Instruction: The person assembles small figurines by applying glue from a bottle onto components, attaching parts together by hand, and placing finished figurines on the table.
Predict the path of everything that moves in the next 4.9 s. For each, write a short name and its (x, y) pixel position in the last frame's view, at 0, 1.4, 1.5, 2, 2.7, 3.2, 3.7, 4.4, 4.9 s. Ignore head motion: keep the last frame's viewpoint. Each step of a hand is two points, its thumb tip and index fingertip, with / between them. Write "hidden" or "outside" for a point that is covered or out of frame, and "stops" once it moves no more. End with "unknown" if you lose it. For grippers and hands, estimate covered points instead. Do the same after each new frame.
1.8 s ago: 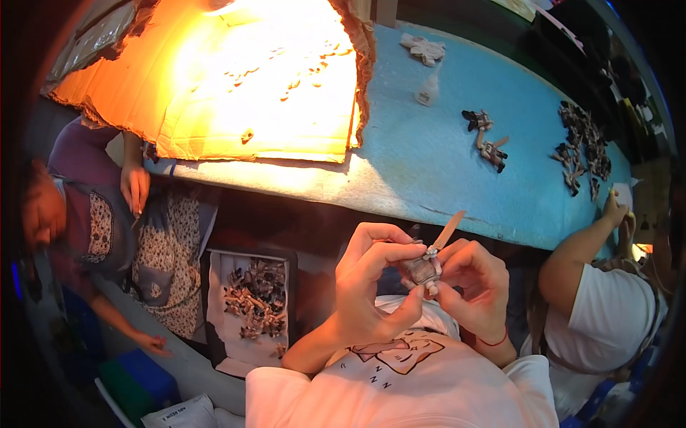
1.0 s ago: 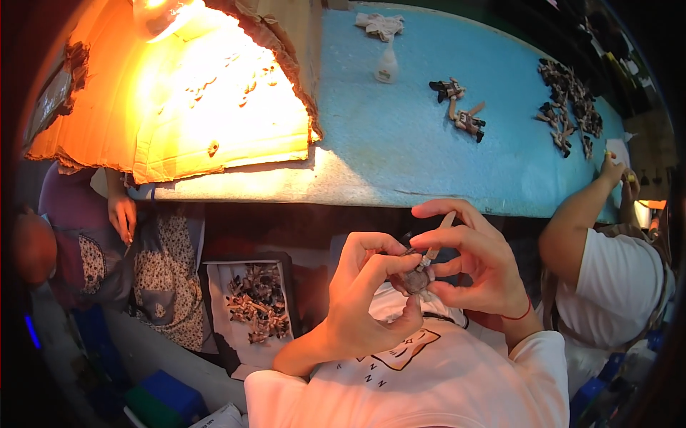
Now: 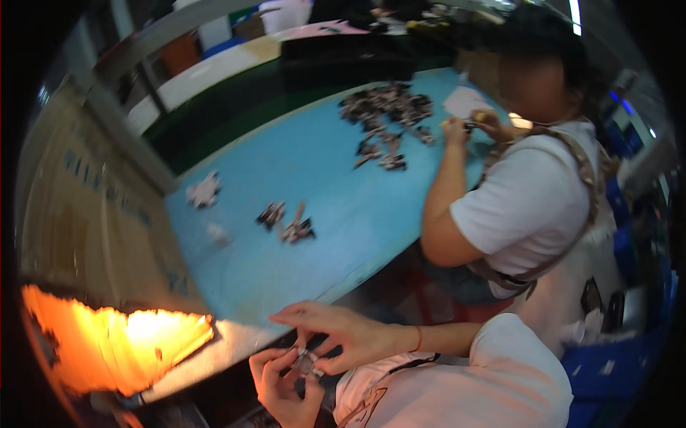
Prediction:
small figurine with tan sword: (305, 363) (353, 307) (353, 305) (328, 320) (309, 323) (308, 324) (302, 336) (317, 345) (327, 351)
left hand: (312, 373)/(297, 354) (342, 337)/(327, 317) (342, 337)/(326, 315) (330, 333)/(309, 312) (315, 340)/(303, 315) (317, 341)/(293, 320) (276, 349)/(296, 325) (279, 349)/(324, 331) (297, 348)/(331, 344)
right hand: (325, 362)/(274, 316) (346, 333)/(339, 271) (345, 332)/(338, 267) (334, 332)/(317, 261) (326, 328)/(290, 258) (317, 306)/(292, 252) (319, 320)/(291, 271) (318, 317)/(308, 297) (320, 321)/(299, 300)

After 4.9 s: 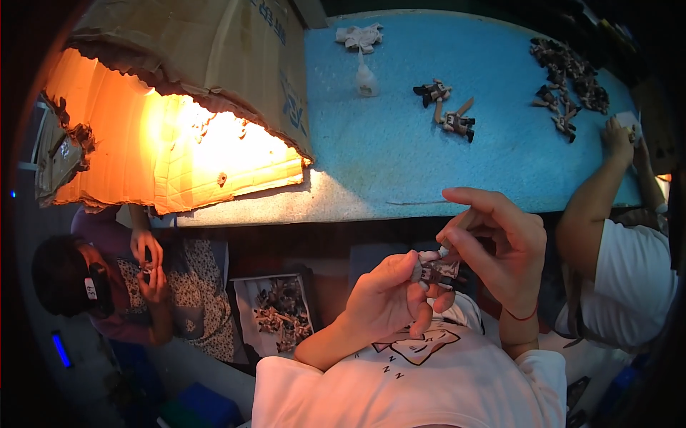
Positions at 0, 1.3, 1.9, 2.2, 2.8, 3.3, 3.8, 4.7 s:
small figurine with tan sword: (437, 271) (438, 279) (430, 284) (432, 283) (436, 285) (434, 282) (440, 289) (431, 279)
left hand: (398, 247)/(442, 264) (390, 252)/(429, 254) (426, 308)/(445, 264) (446, 304)/(437, 252) (431, 295)/(433, 255) (434, 293)/(429, 249) (428, 293)/(435, 255) (439, 287)/(435, 257)
right hand: (452, 233)/(450, 197) (457, 244)/(457, 195) (469, 287)/(494, 209) (446, 309)/(470, 198) (441, 300)/(467, 191) (446, 304)/(466, 189) (453, 300)/(465, 202) (434, 296)/(448, 200)

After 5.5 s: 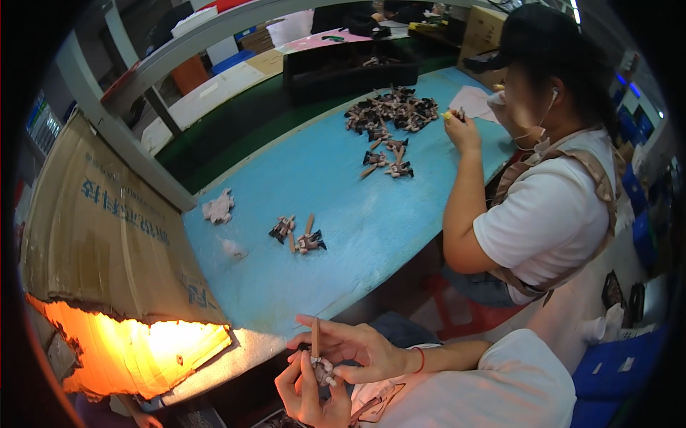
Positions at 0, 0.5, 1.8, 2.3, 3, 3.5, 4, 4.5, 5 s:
small figurine with tan sword: (320, 369) (336, 353) (328, 350) (329, 352) (325, 361) (317, 364) (291, 375) (297, 377) (307, 377)
left hand: (327, 370)/(304, 355) (344, 363)/(312, 343) (337, 359)/(305, 337) (342, 365)/(303, 343) (337, 370)/(298, 353) (331, 367)/(298, 349) (279, 388)/(291, 367) (272, 374)/(290, 365) (280, 374)/(311, 367)
right hand: (337, 374)/(301, 318) (343, 353)/(307, 309) (335, 350)/(306, 305) (332, 362)/(309, 299) (328, 365)/(306, 306) (333, 363)/(296, 310) (325, 370)/(297, 307) (315, 391)/(287, 347) (323, 395)/(302, 360)

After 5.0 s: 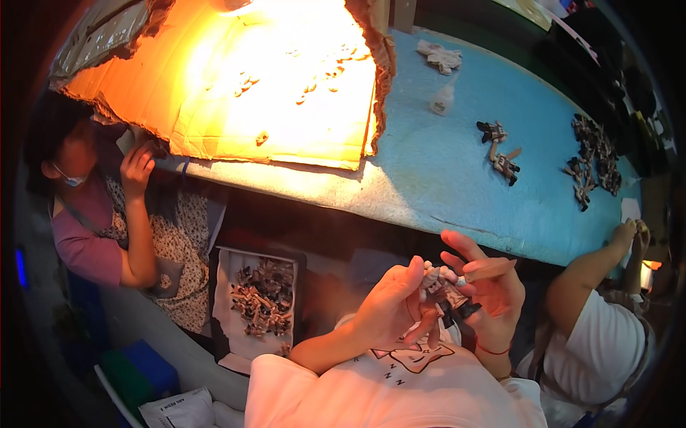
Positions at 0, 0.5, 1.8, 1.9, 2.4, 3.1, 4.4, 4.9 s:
small figurine with tan sword: (445, 289) (421, 287) hidden hidden hidden hidden hidden hidden
small figurine with tan sword: (504, 166) (504, 166) (504, 166) (504, 166) (504, 166) (393, 213) (392, 239) (384, 249)
translucent glue bottle with thin nozzle: (443, 101) (443, 101) (443, 101) (443, 101) (443, 101) (443, 101) (546, 257) (487, 310)
left hand: (401, 257)/(448, 279) (400, 255)/(435, 282) (270, 297)/(275, 293) (275, 297)/(282, 292) (456, 232)/(469, 224) (391, 217)/(404, 201) (390, 254)/(392, 226) (377, 256)/(367, 225)
right hand: (460, 325)/(463, 270) (437, 334)/(440, 276) (387, 289)/(370, 260) (384, 285)/(372, 262) (510, 186)/(522, 166) (474, 163)/(479, 140) (544, 265)/(550, 247) (461, 316)/(487, 290)

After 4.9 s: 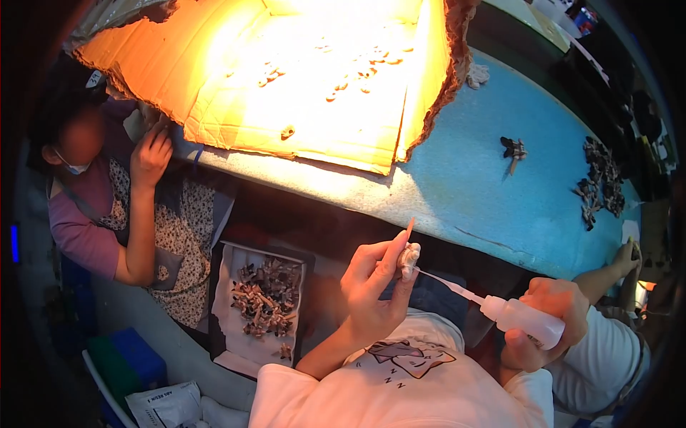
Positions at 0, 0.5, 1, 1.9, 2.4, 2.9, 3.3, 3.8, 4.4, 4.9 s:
small figurine with tan sword: (408, 258) (409, 265) (409, 268) (410, 275) (418, 280) stops
translucent glue bottle with thin nozzle: (525, 321) (518, 327) (515, 327) (542, 316) (539, 319) (530, 330) (539, 323) (541, 322) (537, 322) (523, 339)
left hand: (408, 266)/(405, 234) (402, 267)/(400, 241) (400, 270)/(405, 240) (409, 270)/(413, 245) (422, 275)/(427, 250) (417, 275)/(422, 252) (420, 284)/(419, 256) stops
right hand: (498, 326)/(523, 303) (495, 329)/(510, 308) (491, 332)/(510, 308) (528, 337)/(541, 301) (518, 332)/(536, 304) (510, 359)/(528, 319) (524, 339)/(541, 310) (519, 337)/(540, 307) (519, 334)/(539, 306) (496, 352)/(514, 325)

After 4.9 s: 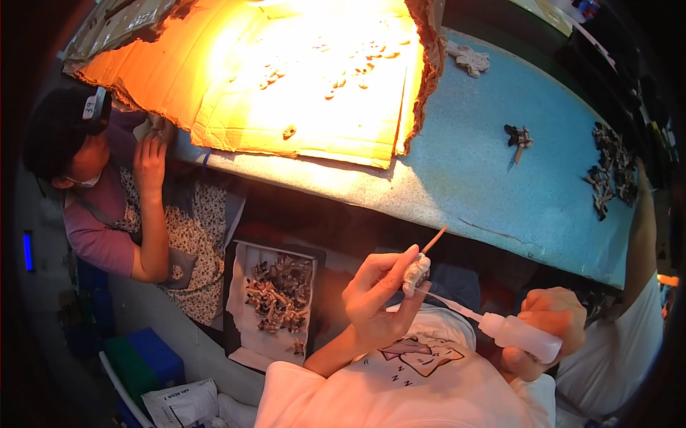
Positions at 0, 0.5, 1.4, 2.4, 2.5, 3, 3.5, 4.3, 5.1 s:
small figurine with tan sword: (415, 274) (414, 275) (412, 276) (263, 210) (221, 198) (189, 156) hidden hidden hidden
small figurine with tan sword: (519, 137) (519, 137) (519, 137) (519, 137) (519, 137) (519, 137) (519, 137) (517, 135) (439, 217)
translucent glue bottle with thin nozzle: (522, 336) (530, 342) (526, 330) (562, 287) (561, 281) (546, 273) (552, 273) (595, 285) (567, 274)
left hand: (422, 282)/(415, 249) (420, 283)/(413, 251) (419, 287)/(415, 252) (271, 215)/(271, 207) (231, 199)/(230, 195) (198, 154)/(192, 159) (195, 158)/(184, 157) (512, 130)/(509, 121) (443, 235)/(439, 214)
right hand: (494, 349)/(514, 321) (501, 349)/(526, 324) (500, 342)/(521, 317) (572, 299)/(565, 265) (571, 288)/(564, 258) (568, 282)/(553, 257) (576, 280)/(554, 259) (608, 284)/(595, 282) (591, 274)/(575, 252)

